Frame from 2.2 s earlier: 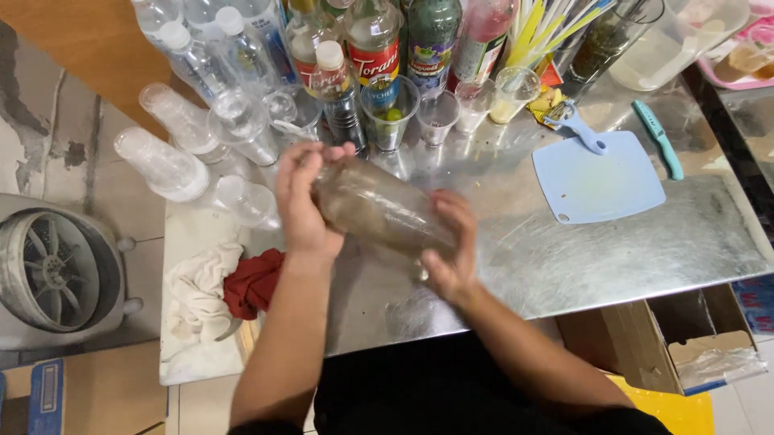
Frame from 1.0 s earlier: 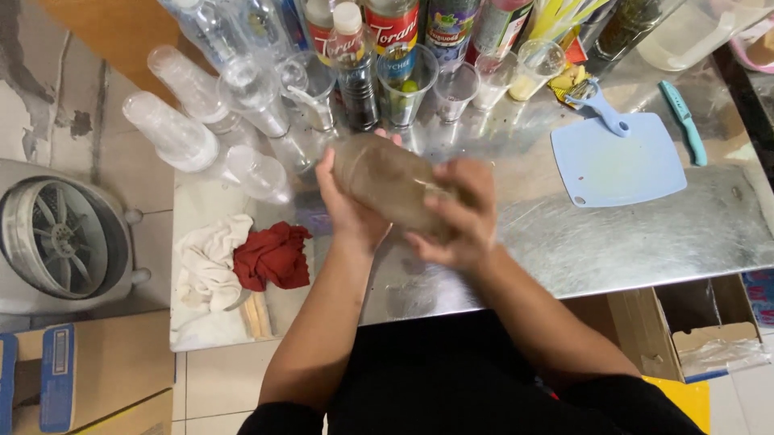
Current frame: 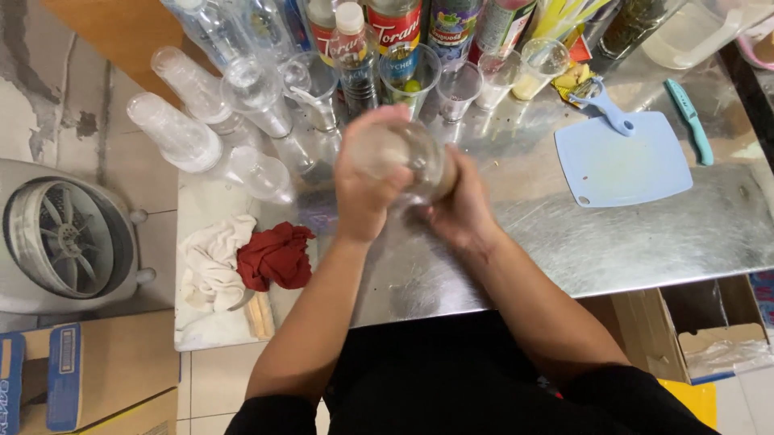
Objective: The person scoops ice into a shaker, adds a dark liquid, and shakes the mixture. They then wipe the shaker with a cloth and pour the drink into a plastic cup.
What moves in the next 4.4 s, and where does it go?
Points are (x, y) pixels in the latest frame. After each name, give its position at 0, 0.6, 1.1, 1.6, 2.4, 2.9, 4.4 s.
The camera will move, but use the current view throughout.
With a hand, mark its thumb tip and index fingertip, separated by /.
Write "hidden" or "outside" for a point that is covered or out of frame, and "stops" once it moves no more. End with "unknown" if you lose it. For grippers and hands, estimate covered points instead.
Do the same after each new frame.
translucent plastic cocktail shaker: (405, 163) (432, 173) (398, 176) (389, 176) (426, 168) (432, 154) (479, 137)
left hand: (416, 173)/(394, 112) (399, 207)/(412, 122) (310, 172)/(318, 86) (315, 163)/(337, 76) (367, 198)/(384, 127) (321, 158)/(363, 85) (401, 189)/(391, 159)
right hand: (448, 148)/(428, 159) (450, 155)/(417, 151) (454, 193)/(420, 157) (454, 186)/(422, 146) (480, 148)/(463, 109) (503, 128)/(452, 90) (439, 156)/(501, 91)

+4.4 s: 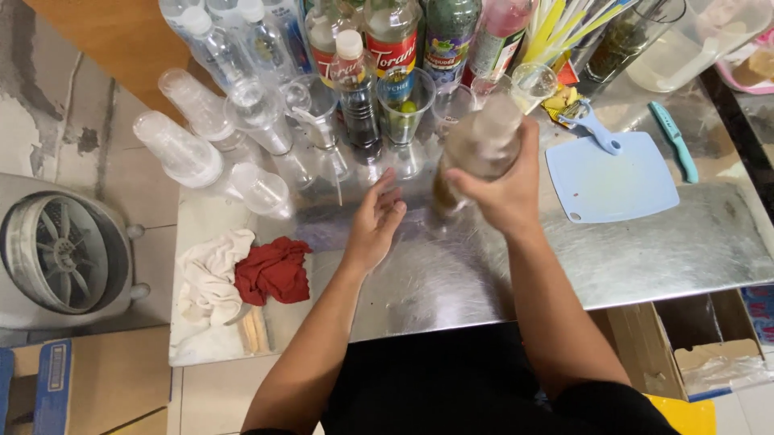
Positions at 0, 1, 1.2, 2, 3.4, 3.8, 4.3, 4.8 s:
translucent plastic cocktail shaker: (476, 155) (481, 142) (462, 150) (450, 152) (451, 177) (430, 191) (440, 163) (455, 173)
left hand: (401, 204)/(392, 175) (395, 201)/(389, 181) (394, 201)/(388, 182) (374, 193)/(385, 182) (361, 192)/(382, 182) (361, 191)/(381, 181) (360, 191)/(377, 179) (446, 219)/(403, 167)
right hand: (438, 173)/(498, 112) (435, 164)/(509, 98) (427, 171)/(484, 106) (420, 173)/(473, 108) (427, 213)/(446, 136) (409, 220)/(430, 146) (411, 191)/(453, 125) (493, 159)/(509, 132)

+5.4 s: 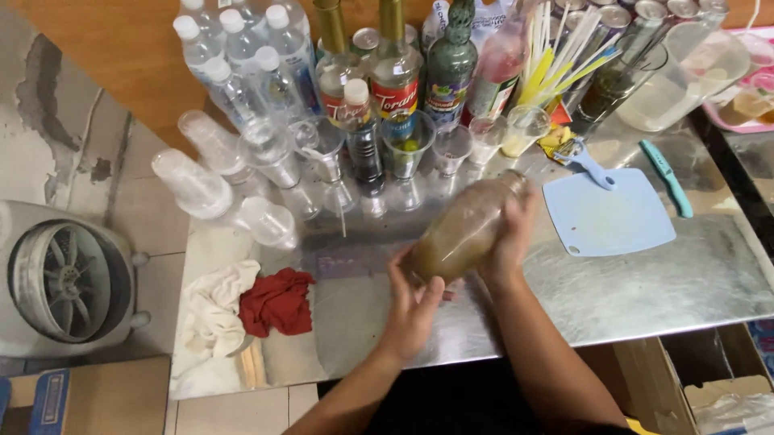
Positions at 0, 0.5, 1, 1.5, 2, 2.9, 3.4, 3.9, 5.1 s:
translucent plastic cocktail shaker: (466, 230) (463, 234) (386, 260) (349, 232) (353, 201) (352, 192) stops
white cloth: (218, 308) (218, 308) (218, 308) (218, 308) (218, 308) (218, 308) (177, 281) (286, 318) (492, 212)
clear plastic cup: (266, 221) (266, 221) (266, 221) (266, 221) (262, 220) (154, 273) (130, 305) (257, 273) (455, 200)
left hand: (431, 277)/(406, 251) (417, 259)/(408, 242) (403, 321)/(377, 273) (380, 264)/(318, 207) (276, 226)/(259, 191) (97, 295)/(129, 277) (91, 329)/(128, 305) (250, 286)/(246, 247) (485, 224)/(447, 180)
right hand: (508, 213)/(519, 188) (504, 213)/(524, 197) (376, 273)/(392, 211) (331, 256)/(358, 174) (345, 238)/(393, 168) (234, 333)/(209, 310) (210, 293)/(203, 267) (312, 350)/(300, 309) (469, 220)/(468, 217)

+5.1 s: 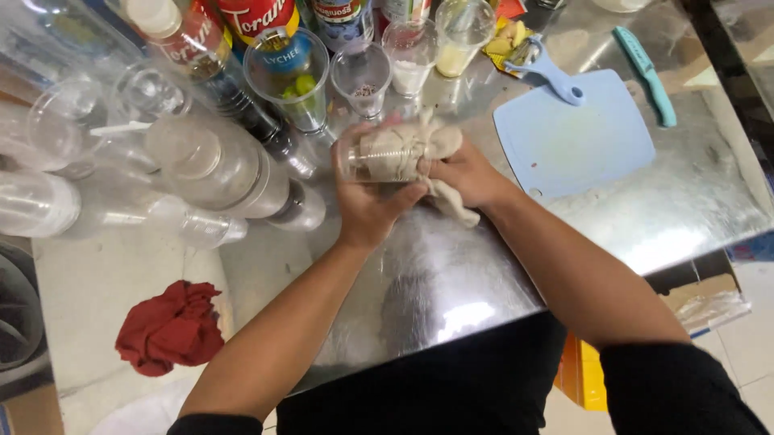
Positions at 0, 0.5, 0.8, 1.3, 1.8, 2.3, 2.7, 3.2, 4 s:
white cloth: (435, 163) (406, 164) (382, 159) (385, 161) (391, 154) (397, 163) (403, 173) (469, 121) (400, 148)
clear plastic cup: (381, 157) (394, 170) (392, 168) (394, 165) (404, 159) (392, 159) (385, 169) (390, 169) (365, 169)
left hand: (424, 188)/(367, 128) (433, 196)/(372, 144) (395, 169)/(379, 142) (394, 159)/(390, 139) (410, 171)/(381, 125) (403, 170)/(367, 126) (416, 177)/(382, 145) (394, 165)/(369, 131) (376, 177)/(364, 149)
right hand: (407, 179)/(406, 174) (402, 195)/(414, 196) (400, 184)/(419, 195) (412, 174)/(413, 189) (408, 180)/(399, 178) (402, 183)/(391, 173) (401, 183)/(391, 186) (467, 135)/(464, 126) (392, 204)/(420, 158)

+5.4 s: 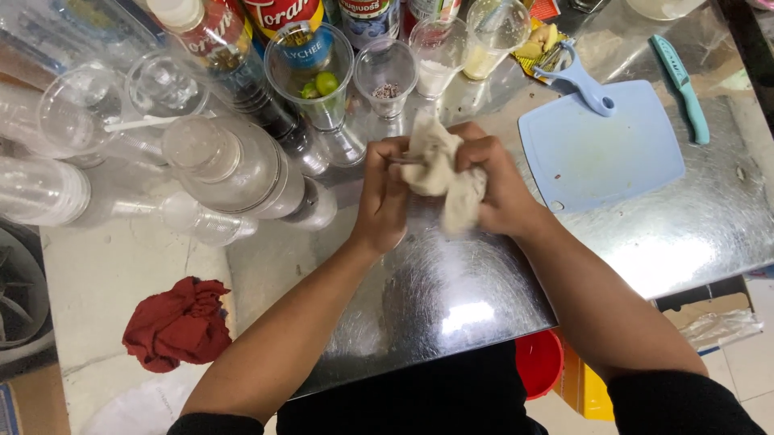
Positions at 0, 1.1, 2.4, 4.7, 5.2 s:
translucent plastic cocktail shaker: (236, 169) (236, 169) (236, 169) (236, 169) (345, 133)
white cloth: (443, 172) (445, 170) (466, 146) (150, 328) (150, 328)
clear plastic cup: (417, 179) (445, 214) (454, 194) (401, 186) (430, 187)
left hand: (400, 168)/(409, 160) (431, 168)/(446, 168) (427, 166)/(432, 151) (421, 185)/(370, 117) (458, 195)/(437, 141)
right hand: (440, 195)/(458, 165) (450, 170)/(475, 150) (468, 150)/(496, 132) (201, 211)/(249, 108) (328, 167)/(412, 21)

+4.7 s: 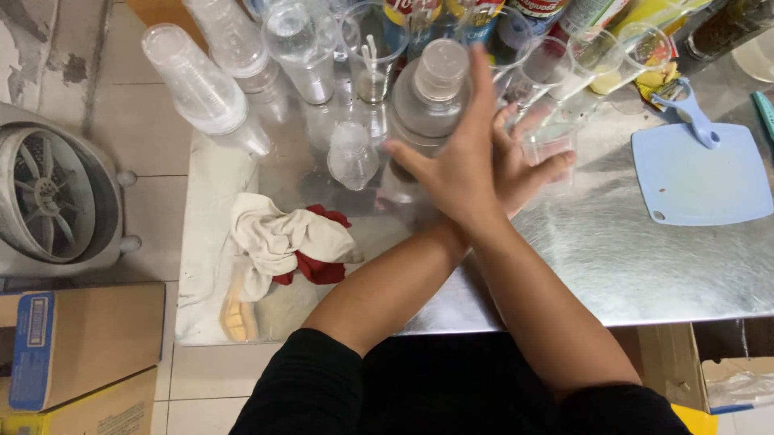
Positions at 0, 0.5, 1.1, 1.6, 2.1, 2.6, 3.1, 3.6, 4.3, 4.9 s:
translucent plastic cocktail shaker: (432, 106) (621, 62) outside (682, 88) (564, 8) outside (632, 31) outside outside outside
clear plastic cup: (548, 157) (555, 171) (599, 181) stops
left hand: (570, 158)/(520, 99) (578, 184)/(567, 134) (604, 207)/(555, 85) (636, 173)/(661, 8) (633, 70)/outside (508, 2)/outside (660, 70)/outside (523, 7)/outside (604, 24)/(551, 1) (514, 30)/(547, 33)
right hand: (385, 135)/(484, 49) (620, 77)/outside outside (704, 97)/outside (643, 120)/(616, 43) (765, 19)/outside outside outside outside outside

